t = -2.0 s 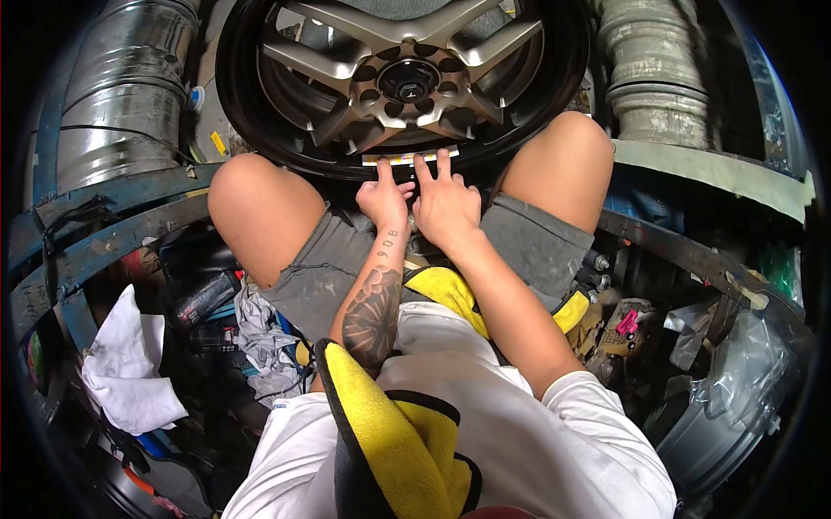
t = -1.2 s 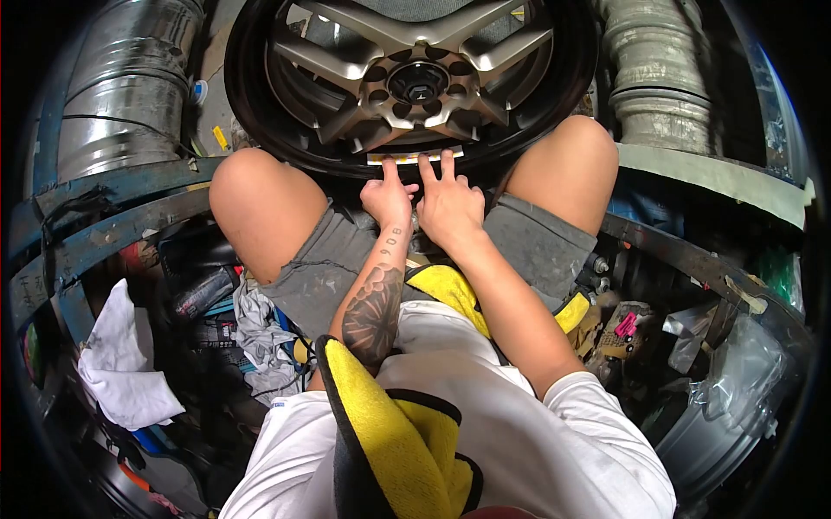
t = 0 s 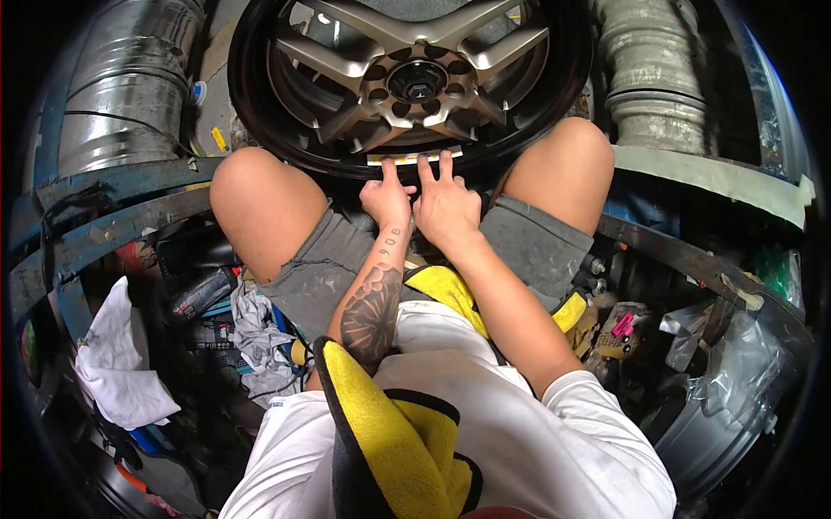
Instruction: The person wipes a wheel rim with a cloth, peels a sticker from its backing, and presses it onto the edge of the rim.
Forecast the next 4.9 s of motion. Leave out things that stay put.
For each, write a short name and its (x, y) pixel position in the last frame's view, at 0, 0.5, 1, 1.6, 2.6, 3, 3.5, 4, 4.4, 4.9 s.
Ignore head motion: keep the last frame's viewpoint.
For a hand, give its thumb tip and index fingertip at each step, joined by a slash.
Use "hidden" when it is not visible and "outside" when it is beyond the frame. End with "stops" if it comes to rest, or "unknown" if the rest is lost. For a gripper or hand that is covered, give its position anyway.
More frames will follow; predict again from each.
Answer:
black wheel rim with silver spokes: (415, 78) (415, 78) (415, 73) (398, 29) (422, 73) stops
white and yellow sticker strip: (413, 158) (413, 160) (412, 157) (401, 134) (415, 179) (421, 181) stops
left hand: (386, 154)/(399, 181) (387, 158)/(397, 182) (386, 154)/(397, 182) (373, 131)/(382, 160) (393, 174)/(405, 186) (395, 171)/(405, 188) (407, 212)/(402, 166) (406, 212)/(399, 170) (416, 234)/(411, 175) (410, 230)/(408, 178)
right hand: (427, 202)/(429, 158) (427, 194)/(432, 154) (428, 171)/(433, 135) (442, 18)/(459, 19) (453, 196)/(448, 159) (450, 204)/(443, 179) (446, 203)/(440, 176) (450, 203)/(441, 176) (448, 203)/(441, 176) (443, 220)/(443, 177)

